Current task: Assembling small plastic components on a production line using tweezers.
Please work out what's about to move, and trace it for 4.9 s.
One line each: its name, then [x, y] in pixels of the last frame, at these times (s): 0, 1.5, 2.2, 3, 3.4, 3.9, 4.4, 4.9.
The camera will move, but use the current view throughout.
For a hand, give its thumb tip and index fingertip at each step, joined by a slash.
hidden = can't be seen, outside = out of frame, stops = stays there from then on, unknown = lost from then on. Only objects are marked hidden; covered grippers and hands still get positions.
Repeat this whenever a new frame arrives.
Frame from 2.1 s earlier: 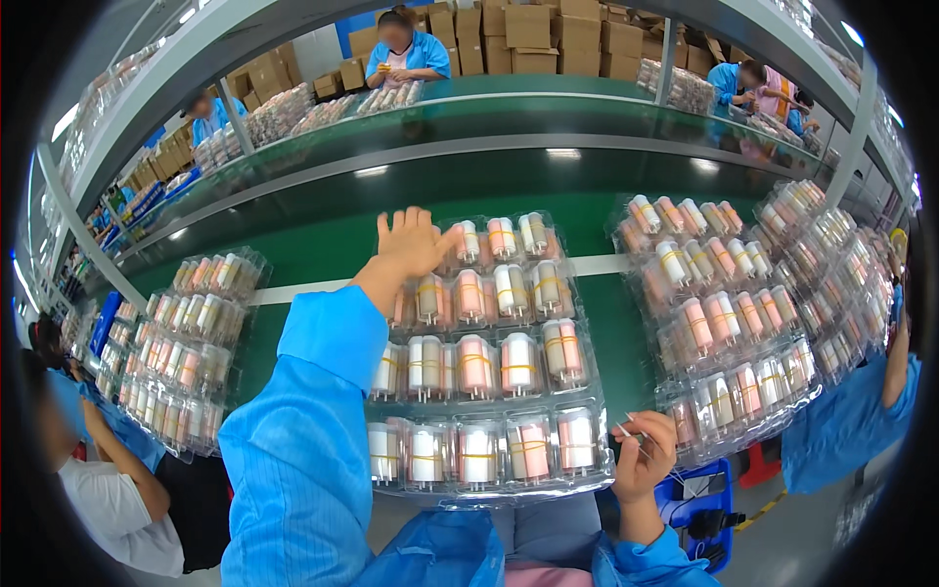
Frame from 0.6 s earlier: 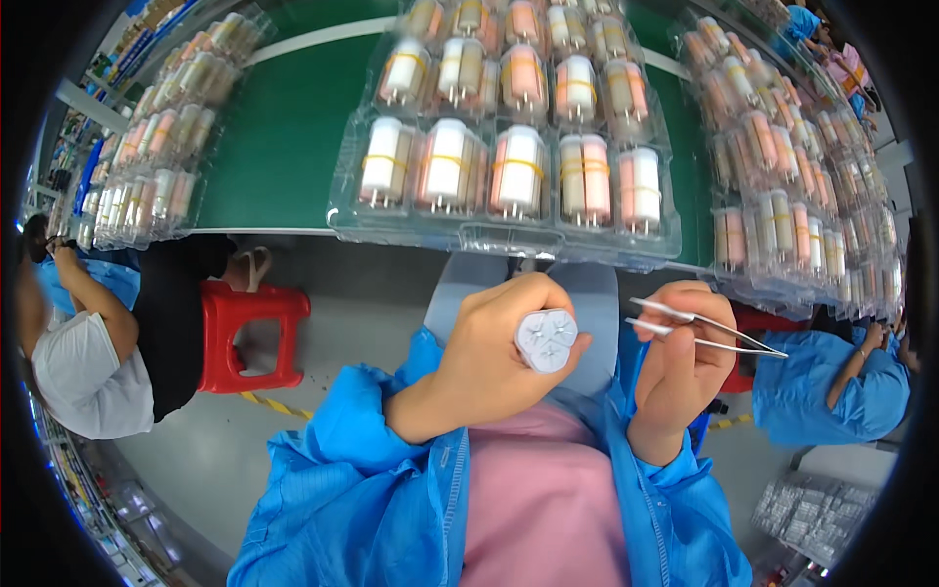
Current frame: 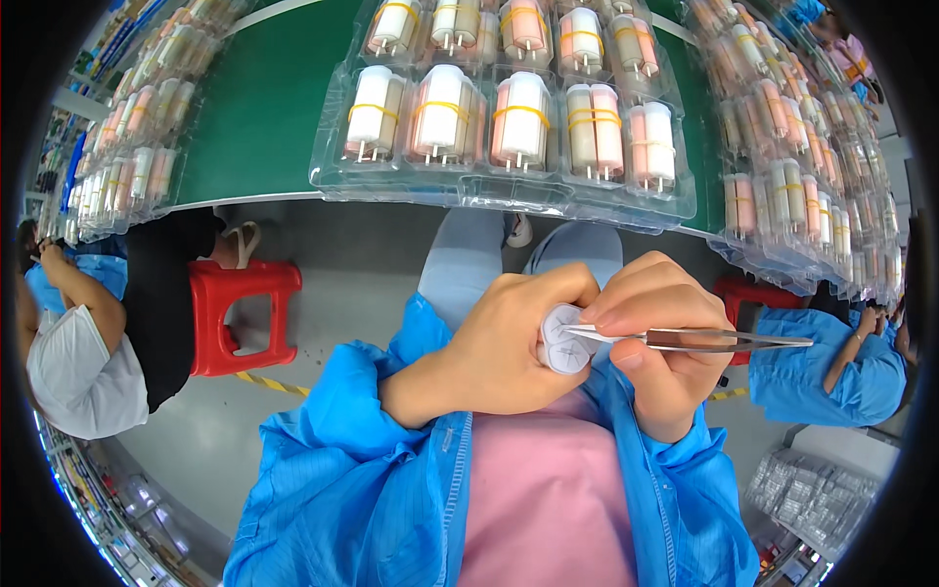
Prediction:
rubber-banded bundle of three plastic tubes: [566, 339] [567, 357] [562, 356] [562, 331] [561, 324] [558, 322] stops
left hand: [591, 358]/[590, 324] [579, 381]/[605, 342] [578, 369]/[593, 339] [583, 336]/[578, 314] [587, 310]/[573, 295] [583, 294]/[566, 282] [582, 286]/[566, 281] [579, 286]/[567, 279]
right hand: [595, 360]/[606, 323] [590, 355]/[596, 332] [577, 361]/[589, 344] [633, 352]/[637, 320] [604, 347]/[612, 321] [591, 335]/[601, 312] [590, 335]/[599, 311] [604, 329]/[604, 311]

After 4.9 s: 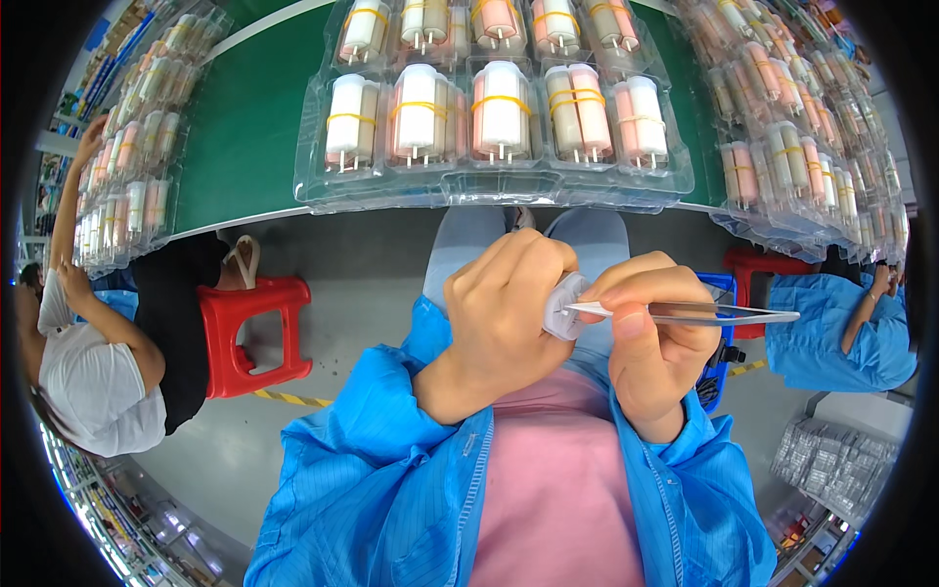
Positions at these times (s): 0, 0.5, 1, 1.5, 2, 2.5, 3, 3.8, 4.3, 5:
rubber-banded bundle of three plastic tubes: [566, 307] [566, 307] [565, 308] [567, 310] [566, 311] [569, 311] [573, 312] [581, 323] [574, 322] [570, 325]
metal tweezers with white tips: [682, 313] [680, 312] [676, 309] [679, 314] [678, 343] [690, 299] [695, 312] [694, 301] [693, 321] [687, 318]
left hand: [581, 275]/[567, 269] [584, 274]/[567, 272] [579, 281]/[565, 273] [575, 285]/[566, 278] [565, 297]/[561, 284] [568, 287]/[558, 279] [570, 287]/[566, 279] [615, 330]/[594, 301] [611, 348]/[593, 310] [598, 345]/[588, 310]
right hand: [608, 318]/[607, 299] [604, 318]/[603, 296] [599, 315]/[600, 297] [607, 318]/[605, 303] [579, 323]/[593, 308] [596, 303]/[599, 295] [637, 319]/[631, 300] [670, 315]/[652, 268] [618, 332]/[623, 311] [598, 339]/[606, 324]

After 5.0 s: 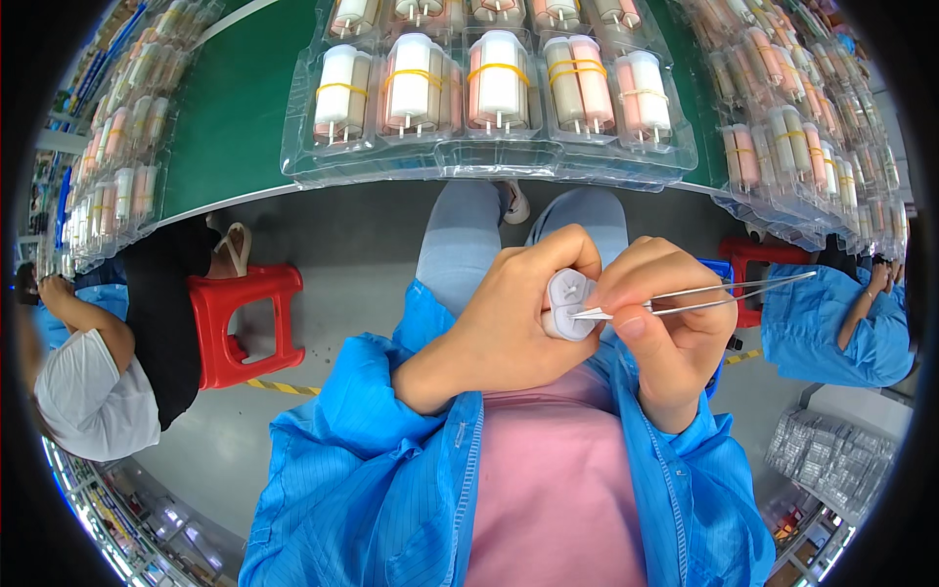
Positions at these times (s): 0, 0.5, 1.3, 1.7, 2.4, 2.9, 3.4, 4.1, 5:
rubber-banded bundle of three plastic tubes: [569, 305] [561, 305] [569, 296] [559, 278] [563, 313] [568, 323] [569, 324] [568, 322] [559, 313]
metal tweezers with white tips: [694, 296] [692, 311] [731, 275] [690, 269] [691, 305] [685, 303] [683, 302] [688, 297] [676, 353]
left hand: [598, 327]/[589, 289] [603, 327]/[586, 293] [588, 325]/[580, 285] [600, 324]/[579, 265] [595, 340]/[591, 310] [589, 349]/[597, 315] [589, 352]/[601, 316] [583, 350]/[601, 312] [576, 331]/[572, 301]
right hand: [600, 319]/[609, 302] [584, 328]/[599, 312] [671, 292]/[662, 258] [650, 284]/[632, 248] [607, 327]/[604, 300] [596, 329]/[598, 303] [597, 328]/[595, 304] [600, 317]/[603, 304] [570, 329]/[581, 316]

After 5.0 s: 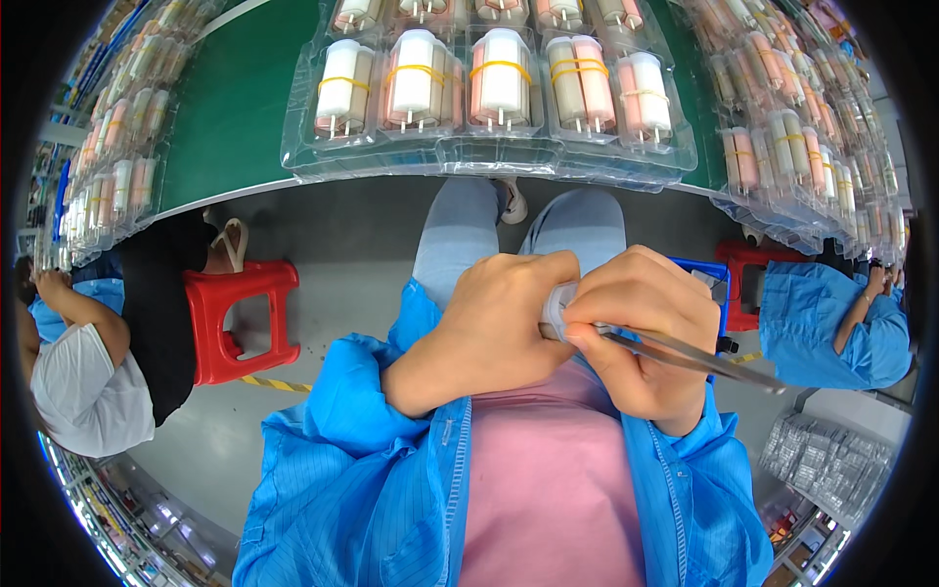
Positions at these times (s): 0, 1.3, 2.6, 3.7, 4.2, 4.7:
rubber-banded bundle of three plastic tubes: [558, 311] [558, 318] [551, 302] [550, 295] [553, 306] [559, 331]
metal tweezers with white tips: [675, 352] [681, 304] [661, 374] [703, 298] [684, 301] [674, 308]
left hand: [574, 330]/[570, 299] [581, 359]/[589, 329] [567, 329]/[564, 304] [586, 345]/[570, 272] [596, 341]/[587, 298] [589, 354]/[587, 327]
right hand: [568, 327]/[580, 314] [598, 344]/[598, 320] [573, 346]/[589, 319] [640, 331]/[633, 287] [612, 328]/[609, 291] [583, 337]/[584, 311]

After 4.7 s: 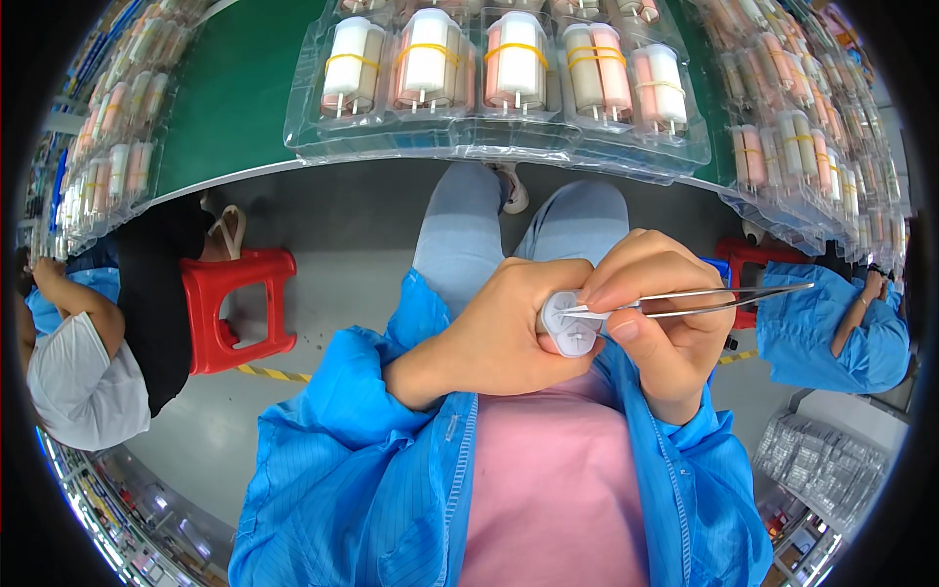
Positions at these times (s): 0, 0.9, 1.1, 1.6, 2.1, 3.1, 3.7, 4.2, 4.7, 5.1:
rubber-banded bundle of three plastic tubes: [568, 323] [565, 323] [566, 324] [563, 305] [569, 292] [578, 315] [570, 301] [597, 281] [606, 296] [605, 302]
metal tweezers with white tips: [688, 301] [687, 294] [690, 300] [670, 366] [722, 315] [699, 319] [706, 309] [720, 287] [711, 282] [709, 286]
left hand: [598, 346]/[596, 318] [588, 351]/[602, 316] [585, 352]/[602, 312] [564, 322]/[574, 295] [593, 308]/[581, 280] [615, 383]/[628, 318] [619, 367]/[605, 331] [618, 328]/[622, 242] [625, 360]/[606, 250] [622, 369]/[593, 261]
right hand: [596, 329]/[598, 302] [597, 322]/[598, 301] [591, 326]/[597, 307] [570, 335]/[583, 318] [694, 336]/[691, 257] [653, 340]/[655, 258] [665, 318]/[673, 248] [695, 282]/[692, 223] [676, 275]/[679, 221] [663, 281]/[663, 228]

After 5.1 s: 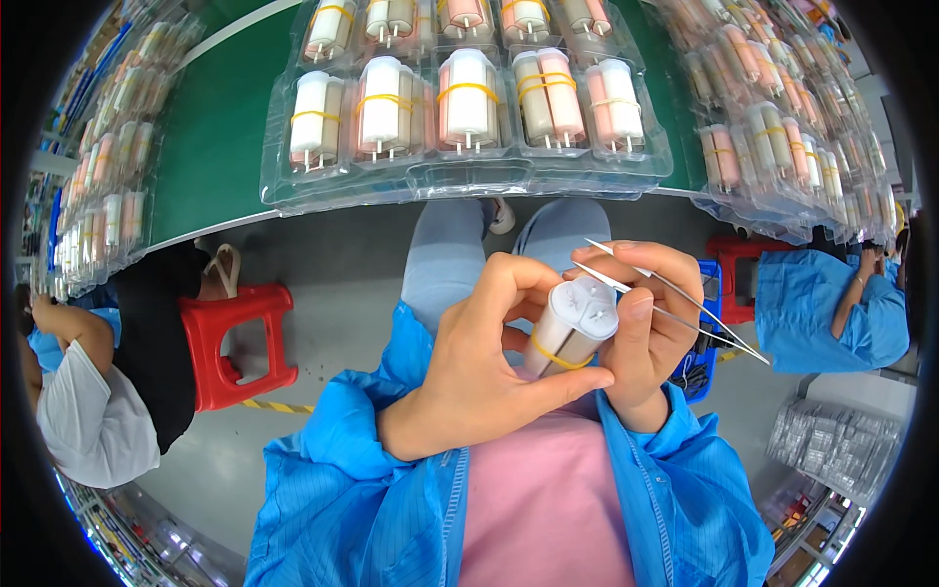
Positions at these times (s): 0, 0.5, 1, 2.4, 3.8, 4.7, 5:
rubber-banded bundle of three plastic tubes: [572, 326] [571, 325] [574, 322] [562, 329] [560, 323] outside outside
metal tweezers with white tips: [675, 301] [673, 301] [676, 304] [673, 315] [750, 424] [687, 149] [696, 162]
left hand: [598, 387]/[558, 287] [599, 382]/[554, 286] [591, 367]/[551, 288] [581, 339]/[553, 288] [579, 333]/[548, 284] outside outside
right hand: [626, 301]/[625, 248] [621, 300]/[621, 247] [624, 304]/[624, 251] [629, 321]/[630, 265] [707, 460]/[725, 398] [662, 126]/[666, 103] [663, 134]/[667, 112]

